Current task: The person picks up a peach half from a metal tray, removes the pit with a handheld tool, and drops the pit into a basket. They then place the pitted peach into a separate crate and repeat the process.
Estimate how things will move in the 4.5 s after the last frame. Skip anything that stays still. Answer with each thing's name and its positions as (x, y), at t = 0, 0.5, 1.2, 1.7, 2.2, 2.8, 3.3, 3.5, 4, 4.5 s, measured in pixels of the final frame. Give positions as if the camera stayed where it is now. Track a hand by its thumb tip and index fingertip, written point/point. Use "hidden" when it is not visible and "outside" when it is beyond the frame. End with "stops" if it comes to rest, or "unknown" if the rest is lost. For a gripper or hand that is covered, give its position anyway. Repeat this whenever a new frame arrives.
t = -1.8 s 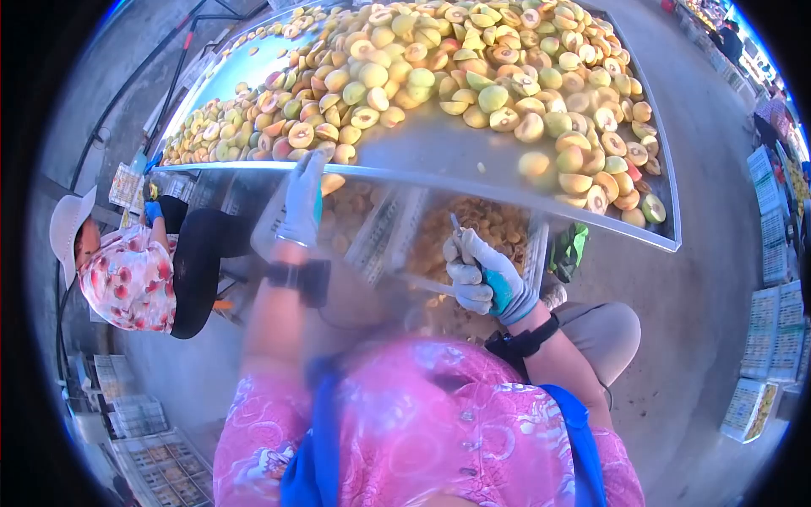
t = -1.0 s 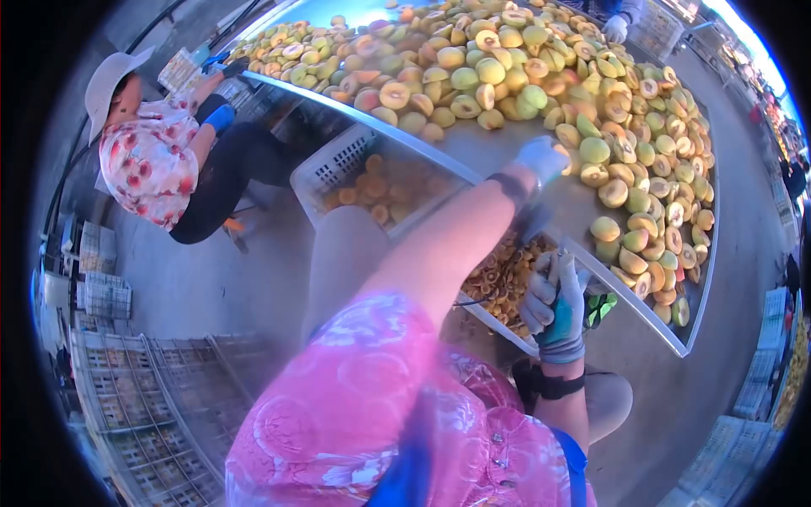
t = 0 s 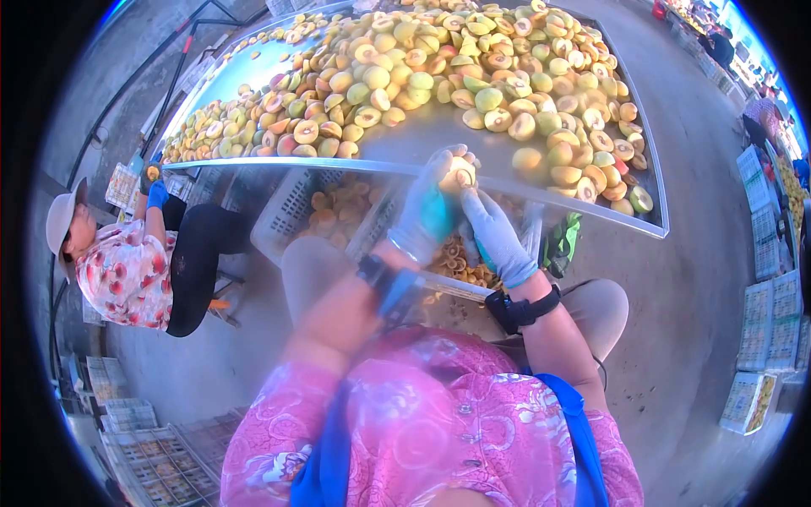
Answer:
metal pitting tool: (466, 190) (461, 200) (451, 217) (471, 195) (479, 193) (472, 186) (466, 195) (464, 199) (459, 208) (454, 218)
yellow peach half: (457, 175) (457, 181) (379, 161) hidden hidden hidden hidden hidden hidden hidden
yellow peach half: (474, 118) (474, 118) (474, 118) (474, 118) (470, 121) (458, 172) (460, 178) (455, 185) (443, 202) (338, 179)
left hand: (444, 157)/(462, 152) (435, 145)/(466, 166) (350, 140)/(381, 151) (467, 122)/(457, 106) (482, 142)/(468, 121) (450, 155)/(470, 152) (447, 156)/(467, 162) (445, 149)/(468, 170) (433, 159)/(454, 198) (324, 142)/(343, 146)
right hand: (469, 191)/(454, 198) (457, 202)/(442, 215) (467, 210)/(453, 233) (485, 190)/(463, 207) (491, 185)/(466, 203) (474, 186)/(460, 198) (462, 197)/(450, 204) (460, 202)/(448, 216) (448, 215)/(437, 241) (468, 212)/(455, 235)

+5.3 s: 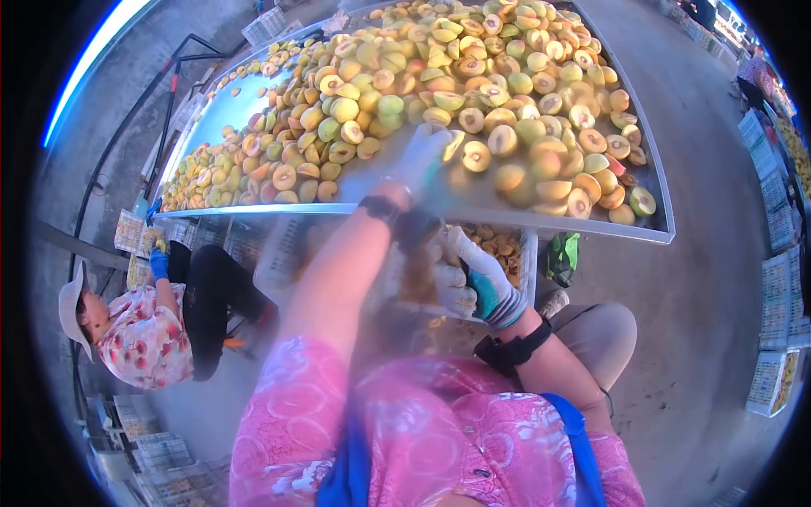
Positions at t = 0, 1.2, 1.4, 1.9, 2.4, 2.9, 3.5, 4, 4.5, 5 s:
metal pitting tool: (445, 236) (437, 243) (438, 247) (432, 252) (428, 251) (430, 260) hidden hidden hidden (439, 257)
green-yellow peach half: (451, 144) (426, 231) (429, 233) (418, 240) (412, 237) (413, 253) (413, 225) (412, 251) (395, 260) hidden
left hand: (455, 143)/(445, 137) (415, 203)/(436, 212) (425, 207)/(443, 221) (420, 217)/(435, 226) (404, 207)/(426, 218) (417, 220)/(429, 236) (386, 207)/(417, 204) (400, 202)/(432, 240) (375, 217)/(406, 242) (359, 178)/(359, 168)
right hand: (459, 228)/(441, 255) (432, 253)/(440, 252) (433, 257)/(441, 254) (427, 262)/(434, 256) (420, 261)/(430, 258) (424, 268)/(435, 263) (416, 253)/(403, 258) (413, 270)/(404, 291) (409, 279)/(398, 306) (455, 248)/(434, 272)

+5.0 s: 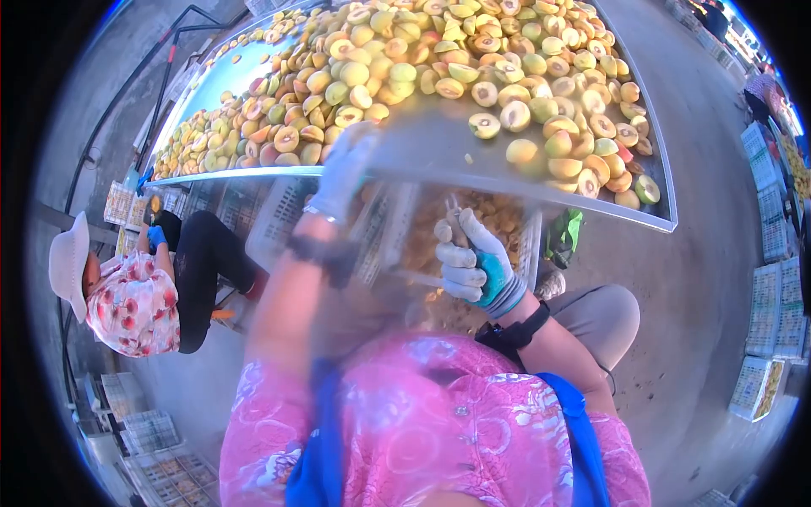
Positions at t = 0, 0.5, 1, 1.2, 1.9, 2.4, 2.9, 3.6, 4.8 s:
metal pitting tool: (456, 221) (481, 212) (469, 197) (462, 198) hidden hidden hidden hidden (505, 172)
pale yellow peach half: (484, 125) (493, 138) (449, 171) (449, 185) (451, 197) (440, 205) (438, 225) (392, 236) hidden
left hand: (372, 139)/(371, 130) (495, 140)/(482, 124) (427, 147)/(457, 148) (426, 158)/(456, 158) (438, 170)/(459, 181) (421, 157)/(455, 190) (439, 176)/(452, 222) (374, 191)/(399, 218) (376, 36)/(359, 23)
right hand: (471, 213)/(452, 235) (496, 199)/(470, 218) (470, 203)/(457, 212) (463, 204)/(450, 209) (456, 213)/(432, 224) (446, 220)/(431, 244) (441, 234)/(433, 265) (413, 254)/(409, 282) (514, 173)/(494, 191)

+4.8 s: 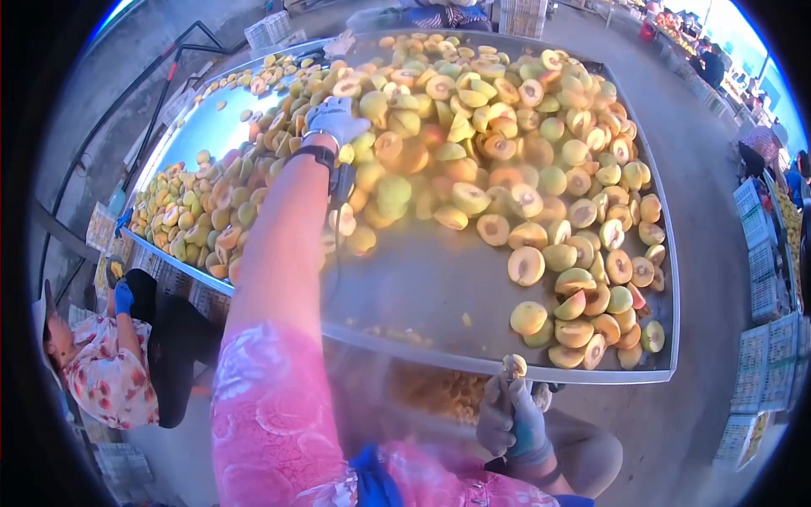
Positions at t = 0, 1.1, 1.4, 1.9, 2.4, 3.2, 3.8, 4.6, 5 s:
metal pitting tool: (511, 375) hidden hidden (415, 428) (418, 436) hidden hidden hidden (442, 447)
orange-yellow peach half: hidden (380, 280) (372, 351) (396, 403) (392, 460) (402, 431) (397, 462) (400, 437) (359, 394)
white basket of pits: (454, 395) (452, 374) (456, 365) stops
left hand: (366, 126)/(347, 103) (339, 249)/(391, 248) (327, 325)/(363, 314) (403, 406)/(404, 378) (379, 458)/(402, 440) (373, 401)/(414, 413) (396, 441)/(417, 457) (384, 398)/(412, 426) (329, 367)/(355, 371)
right hand: (520, 378)/(495, 398) (454, 438)/(450, 425) (453, 428)/(452, 424) (408, 437)/(411, 434) (413, 449)/(414, 438) (407, 461)/(396, 465) (401, 467)/(395, 484) (412, 456)/(400, 481) (454, 435)/(441, 467)

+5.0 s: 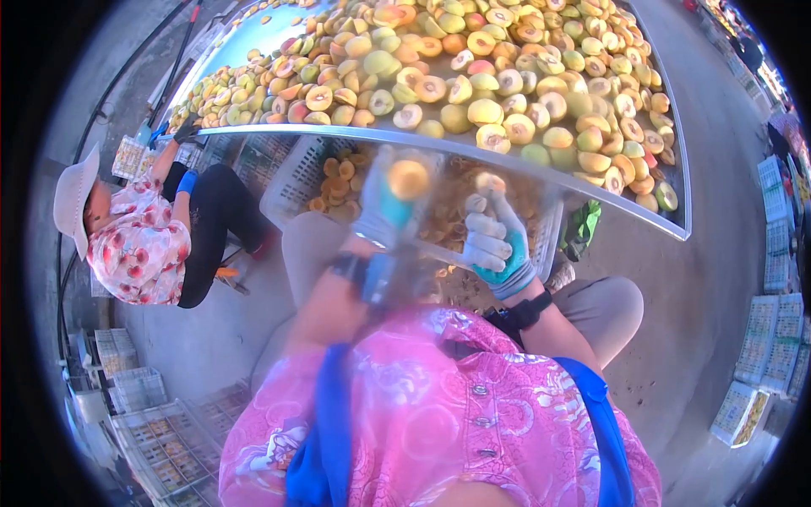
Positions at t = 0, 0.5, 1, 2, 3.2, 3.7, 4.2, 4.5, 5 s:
metal pitting tool: (487, 196) (457, 181) (448, 177) (467, 190) (473, 229) (484, 193) (481, 184) (479, 187) (476, 191)
yellow peach half: (408, 117) (412, 110) (408, 124) (461, 177) (446, 185) hidden hidden hidden hidden
yellow peach half: (431, 129) (431, 129) (431, 129) (431, 129) (431, 129) (431, 128) (448, 124) (461, 160) (468, 174)
left hand: (386, 148)/(408, 154) (419, 111)/(396, 105) (392, 116)/(405, 109) (445, 152)/(467, 156) (430, 140)/(458, 171) (439, 126)/(419, 108) (438, 123)/(449, 109) (448, 146)/(471, 145) (462, 155)/(482, 162)
right hand: (496, 194)/(486, 212) (469, 180)/(448, 191) (452, 182)/(437, 195) (468, 199)/(455, 200) (481, 217)/(469, 242) (497, 191)/(480, 206) (489, 186)/(469, 203) (486, 192)/(466, 204) (479, 201)/(458, 204)

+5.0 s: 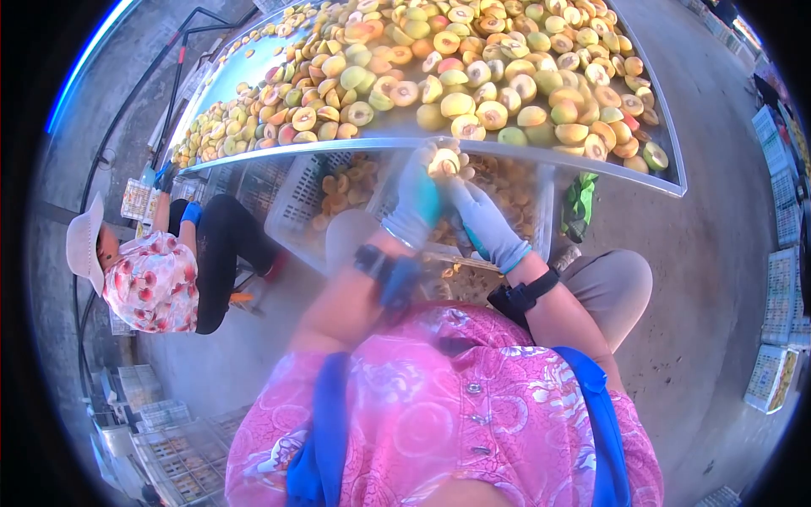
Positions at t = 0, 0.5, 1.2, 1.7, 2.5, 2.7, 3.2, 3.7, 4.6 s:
metal pitting tool: (450, 176) hidden hidden hidden hidden (439, 207) (454, 180) (455, 172) (458, 170)
yellow peach half: (444, 164) (443, 168) (440, 171) (442, 174) (426, 191) (386, 170) hidden hidden hidden
yellow peach half: (431, 117) (431, 117) (431, 117) (431, 117) (431, 117) (431, 117) (431, 117) (427, 113) (442, 161)
left hand: (431, 144)/(452, 148) (420, 136)/(454, 153) (419, 140)/(452, 159) (421, 143)/(451, 158) (414, 149)/(443, 183) (362, 142)/(391, 151) (441, 122)/(416, 94) (428, 118)/(428, 108) (428, 149)/(452, 138)
right hand: (452, 184)/(436, 192) (447, 190)/(427, 201) (445, 188)/(433, 208) (447, 189)/(440, 214) (439, 204)/(431, 231) (450, 198)/(442, 224) (463, 178)/(450, 197) (466, 173)/(449, 190) (455, 177)/(441, 185)

